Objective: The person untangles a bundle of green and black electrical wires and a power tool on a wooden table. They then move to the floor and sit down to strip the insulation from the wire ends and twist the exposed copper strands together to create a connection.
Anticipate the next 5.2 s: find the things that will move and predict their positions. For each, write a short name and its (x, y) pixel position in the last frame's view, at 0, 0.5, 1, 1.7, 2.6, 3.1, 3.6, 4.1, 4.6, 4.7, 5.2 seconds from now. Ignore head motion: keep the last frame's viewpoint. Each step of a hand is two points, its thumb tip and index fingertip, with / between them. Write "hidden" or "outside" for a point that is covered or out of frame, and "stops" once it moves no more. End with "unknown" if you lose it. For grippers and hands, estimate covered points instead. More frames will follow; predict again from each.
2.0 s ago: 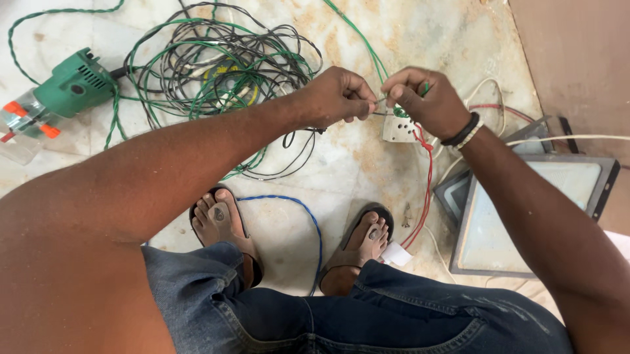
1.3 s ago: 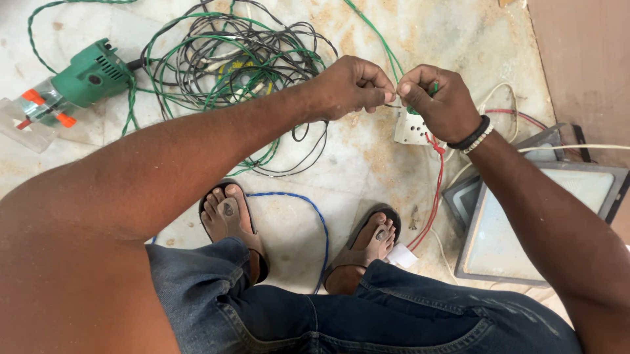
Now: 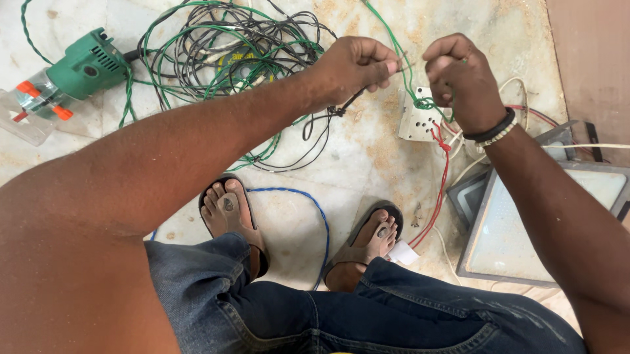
green electrical wire: (411, 90) (402, 107) (414, 102) (419, 102) (435, 101) (399, 106) (393, 108) (394, 111) (390, 103) (391, 103) (384, 107)
black electrical wire: (336, 111) (365, 117) (358, 122) (359, 128) (337, 128) (331, 124) (331, 128) (331, 130) (351, 103) (355, 105) (350, 110)
left hand: (395, 71)/(395, 70) (395, 71)/(399, 60) (408, 76)/(406, 82) (415, 82)/(415, 95) (432, 79)/(435, 73) (422, 80)/(419, 78) (416, 83)/(408, 88) (412, 89)/(405, 83) (411, 62)/(404, 67) (412, 64)/(406, 71) (412, 72)/(399, 88)
right hand: (440, 70)/(430, 61) (413, 73)/(405, 69) (425, 68)/(431, 57) (423, 78)/(424, 68) (441, 63)/(450, 60) (435, 68)/(436, 75) (434, 66)/(426, 72) (431, 69)/(422, 82) (431, 64)/(430, 53) (422, 70)/(429, 47) (417, 73)/(414, 66)

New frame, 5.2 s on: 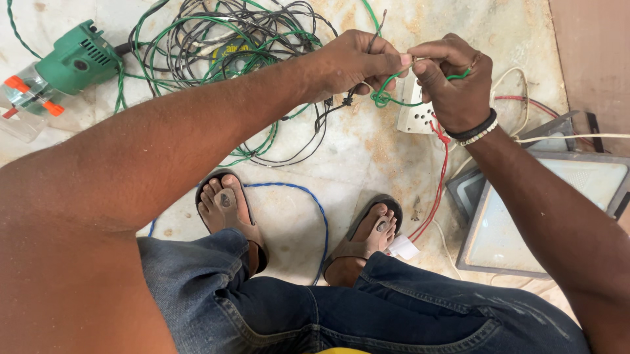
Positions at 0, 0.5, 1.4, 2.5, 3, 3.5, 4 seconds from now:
green electrical wire: (382, 97) (376, 104) (379, 97) (373, 103) stops
black electrical wire: (346, 101) (321, 123) (326, 104) (317, 118) (315, 118) (315, 121) (318, 123)
left hand: (410, 61)/(396, 77) (409, 73)/(396, 66) (406, 59)/(397, 65) (398, 63)/(388, 62) (396, 65)/(383, 61) (397, 56)/(385, 48) (399, 65)/(389, 53)
right hand: (416, 62)/(412, 55) (420, 64)/(418, 70) (413, 60)/(412, 64) (415, 54)/(409, 71) (400, 64)/(399, 73) (421, 48)/(405, 73) (416, 52)/(408, 66)

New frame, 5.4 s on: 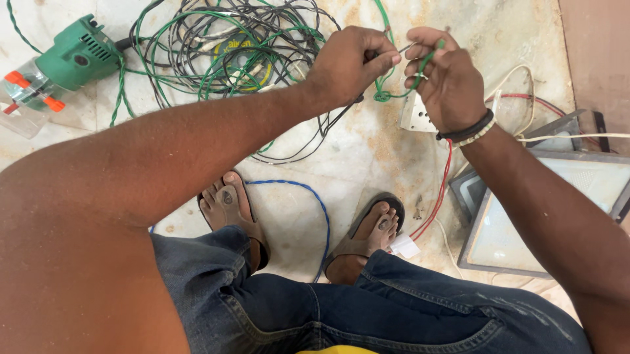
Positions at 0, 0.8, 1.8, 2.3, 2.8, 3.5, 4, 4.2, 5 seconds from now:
green electrical wire: (383, 95) (381, 97) (376, 102) (373, 103) (366, 106) (358, 107) (359, 108) (359, 107) (366, 107)
black electrical wire: (350, 103) (362, 100) (360, 110) (363, 113) (356, 114) (350, 119) (350, 114) (350, 114) (340, 121)
left hand: (396, 58)/(388, 63) (401, 53)/(400, 65) (402, 71)/(399, 74) (405, 66)/(399, 75) (402, 75)/(395, 85) (398, 79)/(392, 90) (400, 69)/(396, 83) (401, 67)/(396, 83) (400, 81)/(385, 102)
right hand: (438, 49)/(414, 38) (406, 57)/(402, 54) (414, 65)/(406, 46) (410, 68)/(407, 47) (406, 75)/(407, 56) (404, 75)/(401, 52) (409, 63)/(419, 55) (412, 65)/(422, 59) (402, 77)/(415, 77)

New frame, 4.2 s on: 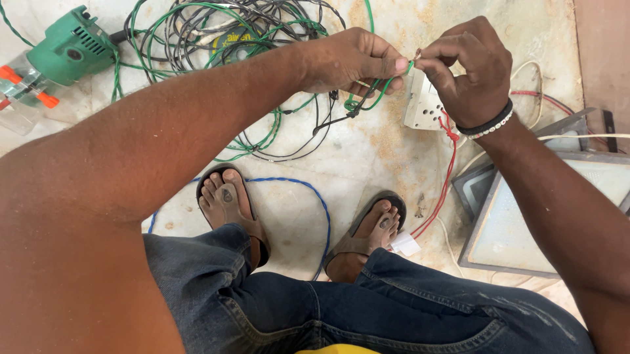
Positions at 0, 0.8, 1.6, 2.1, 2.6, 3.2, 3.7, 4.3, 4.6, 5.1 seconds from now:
green electrical wire: (362, 106) (370, 106) (363, 101) (359, 102) (393, 91) (367, 88) (393, 79) (370, 46) (367, 79) (364, 78)
black electrical wire: (353, 113) (342, 120) (342, 115) (338, 114) (327, 121) (341, 104) (330, 106) (333, 89) stops
left hand: (407, 66)/(402, 81) (405, 80)/(389, 100) (402, 72)/(400, 88) (398, 79)/(396, 89) (388, 86)/(384, 81) (398, 69)/(392, 78) (385, 81)/(379, 73) (387, 55)/(380, 58) (392, 62)/(387, 69) (391, 71)/(385, 69)
right hand: (418, 62)/(429, 57) (407, 75)/(421, 75) (411, 77)/(421, 72) (408, 84)/(415, 78) (405, 81)/(401, 85) (405, 72)/(406, 57) (400, 70)/(396, 84) (392, 73)/(406, 48) (394, 67)/(411, 50) (397, 68)/(409, 71)

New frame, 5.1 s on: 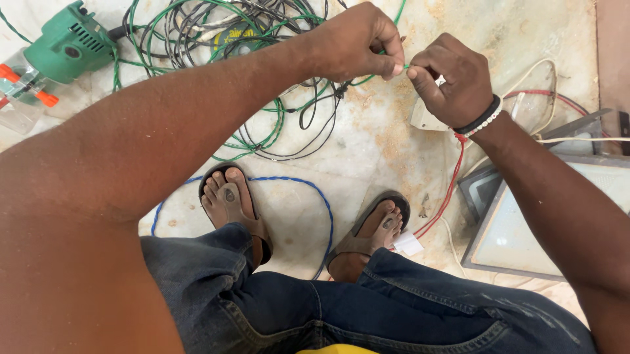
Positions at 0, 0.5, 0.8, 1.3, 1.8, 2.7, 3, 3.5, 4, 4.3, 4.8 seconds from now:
green electrical wire: (370, 78) (402, 64) (383, 48) (395, 76) (378, 66) (385, 69) (399, 97) stops
black electrical wire: (339, 92) (338, 96) (337, 96) (335, 105) (334, 107) (334, 112) (331, 122) (352, 111) stops
left hand: (398, 72)/(392, 69) (395, 66)/(389, 58) (396, 67)/(388, 59) (390, 79)/(382, 73) (388, 85)/(380, 77) (393, 84)/(388, 76) (394, 100)/(387, 92) (409, 66)/(406, 63) (399, 77)/(397, 79) (400, 76)/(400, 80) (400, 73)/(401, 75)
right hand: (405, 68)/(418, 71) (416, 65)/(411, 78) (420, 61)/(407, 62) (406, 72)/(405, 83) (408, 73)/(401, 78) (411, 72)/(407, 79) (416, 64)/(412, 61) (420, 60)/(418, 57) (415, 68)/(413, 57) (415, 73)/(415, 63) (415, 66)/(419, 64)

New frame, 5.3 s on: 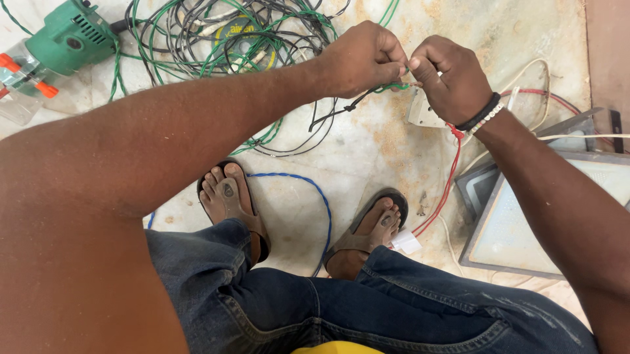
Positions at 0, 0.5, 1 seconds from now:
green electrical wire: (392, 87) (391, 88) (388, 70)
left hand: (403, 74)/(398, 72) (400, 72)/(397, 73) (394, 53)/(388, 58)

